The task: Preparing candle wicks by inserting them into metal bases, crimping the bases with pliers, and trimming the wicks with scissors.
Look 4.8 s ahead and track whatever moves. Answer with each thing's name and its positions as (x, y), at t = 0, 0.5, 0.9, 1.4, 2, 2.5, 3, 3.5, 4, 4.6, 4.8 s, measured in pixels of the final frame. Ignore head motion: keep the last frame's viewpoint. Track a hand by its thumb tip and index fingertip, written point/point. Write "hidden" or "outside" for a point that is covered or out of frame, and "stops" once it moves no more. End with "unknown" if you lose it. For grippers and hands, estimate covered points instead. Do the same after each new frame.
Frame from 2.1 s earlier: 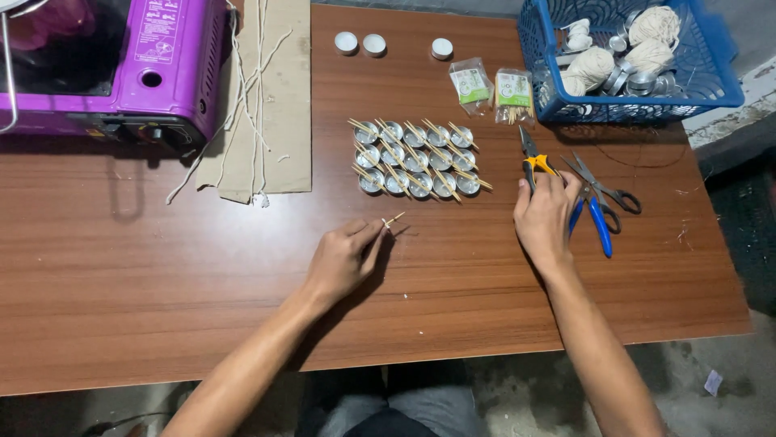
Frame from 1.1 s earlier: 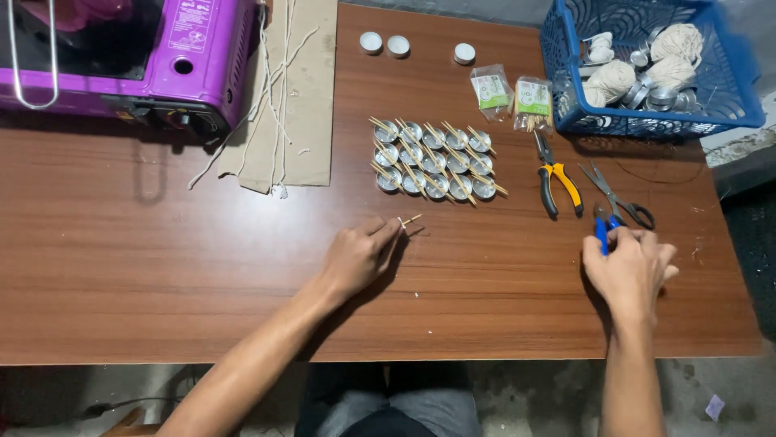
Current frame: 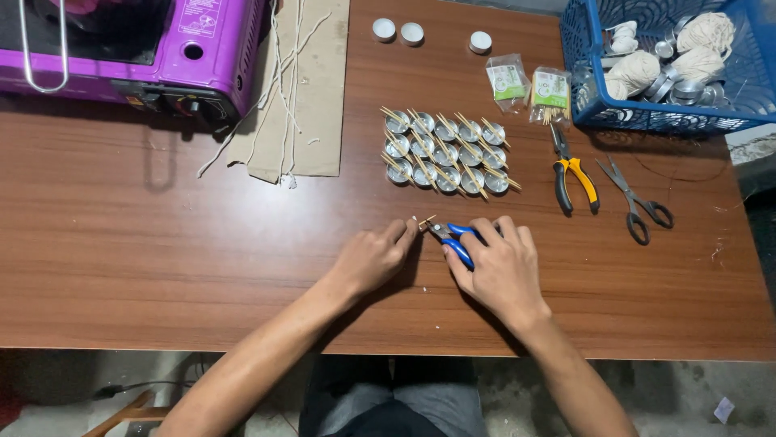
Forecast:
blue-handled cutters: (453, 239) (449, 237) (447, 236) (443, 235) (449, 236) (452, 234) (449, 236) (449, 236) (570, 230) stops
left hand: (400, 241)/(412, 227) (409, 243)/(414, 229) (409, 245)/(414, 225) (409, 243)/(411, 223) (406, 241)/(409, 222) (406, 241)/(409, 220) (407, 242)/(410, 221) (402, 238)/(407, 218) (406, 221)/(416, 223) (422, 239)/(432, 241) (423, 241)/(428, 245)
right hand: (449, 247)/(467, 246) (442, 244)/(461, 246) (443, 243)/(464, 251) (436, 240)/(459, 254) (441, 239)/(460, 251) (447, 240)/(464, 248) (445, 246)/(466, 256) (445, 241)/(466, 252) (563, 235)/(578, 239) (492, 221)/(494, 217) (437, 226)/(433, 220)

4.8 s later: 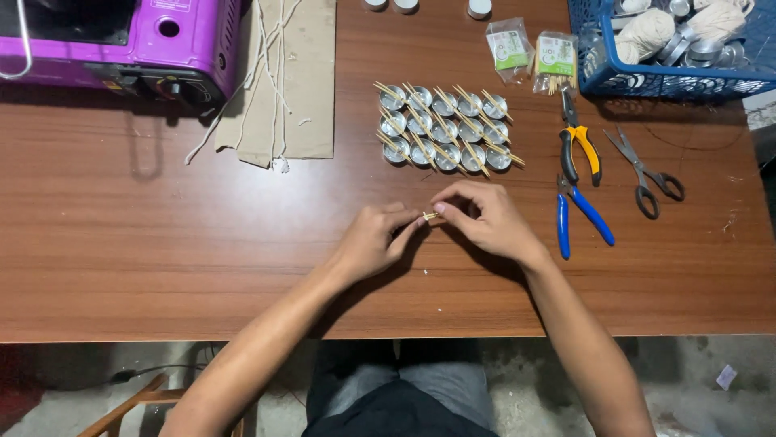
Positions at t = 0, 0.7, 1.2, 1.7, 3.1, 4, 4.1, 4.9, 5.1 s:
right hand: (437, 205)/(432, 200) (433, 219)/(426, 215) (431, 214)/(428, 213) (431, 215)/(421, 212) (510, 164)/(509, 163) (568, 138)/(565, 136) (543, 151)/(537, 148) (665, 29)/(664, 35) (657, 9)/(666, 58)

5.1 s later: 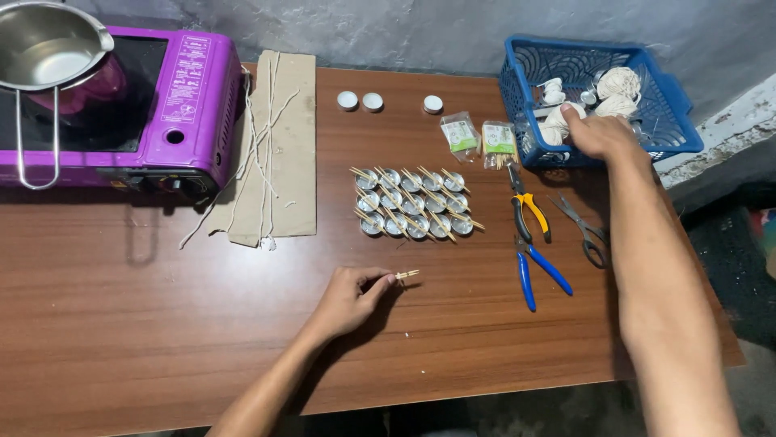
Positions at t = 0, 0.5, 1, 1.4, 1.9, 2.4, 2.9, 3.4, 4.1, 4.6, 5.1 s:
toothpick pair with wick: (404, 276) (404, 273) (404, 270) (399, 266) (399, 266) (411, 283) (411, 286) (447, 259) (466, 240) stops
empty metal tealight cup: hidden hidden (620, 95) (453, 216) (467, 248) stops
right hand: (567, 103)/(584, 135) (600, 127)/(610, 147) (614, 100)/(627, 88) (454, 230)/(453, 228) (469, 261)/(470, 260) (424, 287)/(423, 278) (427, 284)/(424, 282) (469, 264)/(464, 264) (489, 249)/(485, 250) stops

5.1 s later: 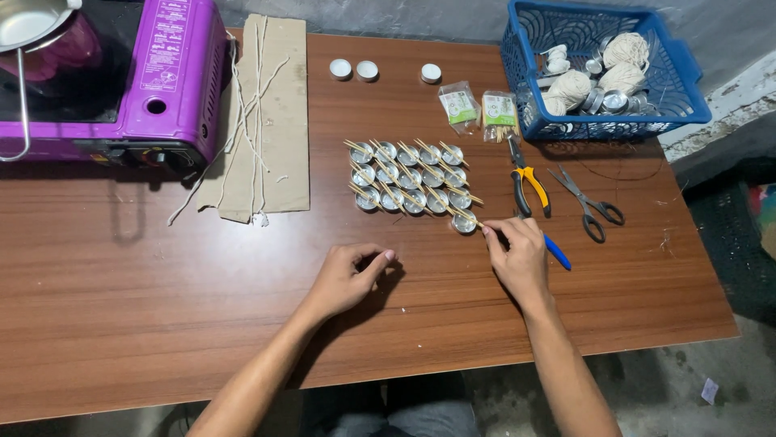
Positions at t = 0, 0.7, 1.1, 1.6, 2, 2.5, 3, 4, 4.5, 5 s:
blue-handled cutters: (554, 249) (554, 249) (531, 242) (542, 226) (548, 223) stops
black-handled scissors: (586, 203) (586, 203) (586, 203) (586, 203) (585, 205) (588, 203) (586, 202) (601, 217) (649, 217) (625, 220)
left hand: (391, 255)/(397, 261) (388, 251)/(395, 259) (367, 234)/(380, 240) (368, 234)/(381, 242) (352, 228)/(363, 234) (274, 196)/(266, 187) (276, 183)/(280, 184) (229, 163)/(231, 164) (270, 214)/(254, 214) (244, 200)/(241, 204)
right hand: (485, 228)/(484, 228) (497, 225)/(498, 221) (517, 241)/(522, 231) (530, 223)/(537, 215) (583, 217)/(589, 206) (589, 226)/(613, 219) (592, 223)/(610, 218) (608, 244)/(609, 232) (626, 248)/(621, 234) (611, 253)/(605, 240)

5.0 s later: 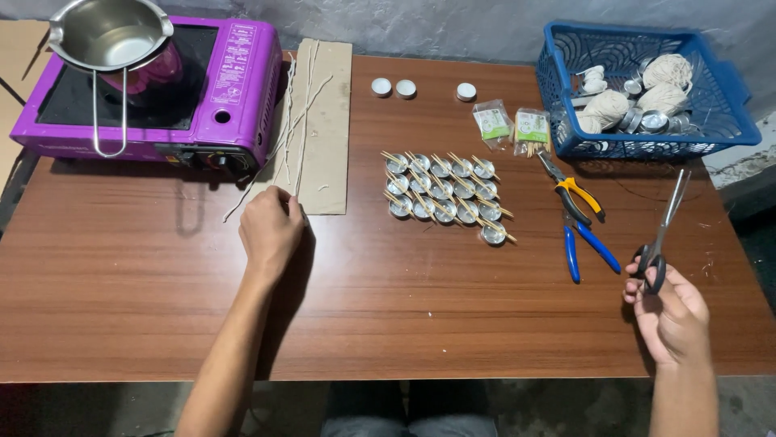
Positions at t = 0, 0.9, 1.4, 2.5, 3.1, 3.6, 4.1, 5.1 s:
black-handled scissors: (661, 237) (646, 263) (614, 275) (470, 304) (469, 304) (472, 296) (478, 290) (624, 220)
long white wick string: (280, 143) (292, 89) (299, 88) (360, 242) (360, 247) (359, 245) (348, 233) (318, 113)
thin white wick string: (306, 110) (306, 110) (306, 110) (356, 204) (357, 209) (359, 211) (353, 192) hidden
left hand: (290, 201)/(287, 205) (291, 115)/(293, 109) (308, 117)/(308, 111) (396, 249)/(393, 251) (397, 254)/(395, 257) (397, 253)/(397, 255) (385, 228)/(385, 228) (332, 131)/(324, 130)
right hand: (646, 271)/(640, 258) (629, 299)/(622, 283) (600, 310)/(597, 295) (467, 325)/(473, 340) (468, 327)/(470, 342) (472, 313)/(474, 337) (487, 303)/(475, 331) (619, 240)/(645, 234)

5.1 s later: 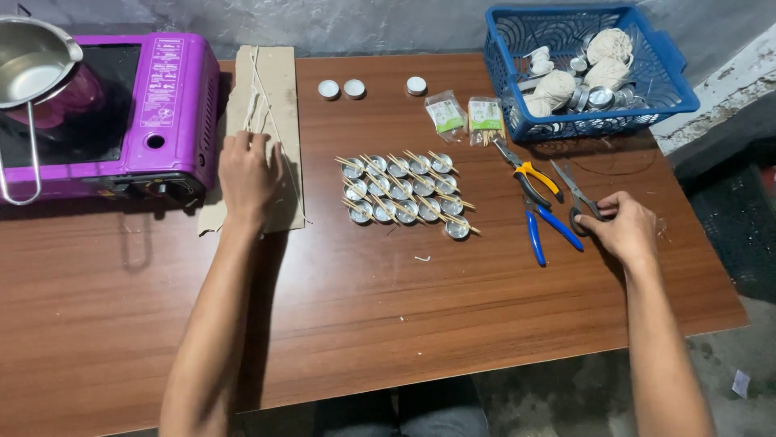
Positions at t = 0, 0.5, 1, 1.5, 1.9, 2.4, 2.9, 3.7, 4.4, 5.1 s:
long white wick string: (250, 129) (241, 168) (223, 165) stops
plain toothpick pair: hidden hidden hidden hidden hidden hidden (499, 168) (403, 267) (397, 254) (405, 263)
left hand: (275, 144)/(266, 143) (280, 200)/(267, 189) (282, 191)/(263, 170) (290, 199)/(276, 178) (291, 200)/(279, 182) (289, 200)/(277, 183) (289, 202)/(279, 179) (385, 276)/(393, 272) (384, 265)/(392, 263) (390, 272)/(398, 275)
right hand: (577, 218)/(601, 209) (442, 273)/(438, 267) (445, 268)/(443, 262) (485, 148)/(489, 144) (485, 144)/(487, 141) (486, 149)/(488, 146) (504, 187)/(512, 190) (421, 273)/(424, 265) (436, 267)/(441, 266) (429, 252)/(424, 254)

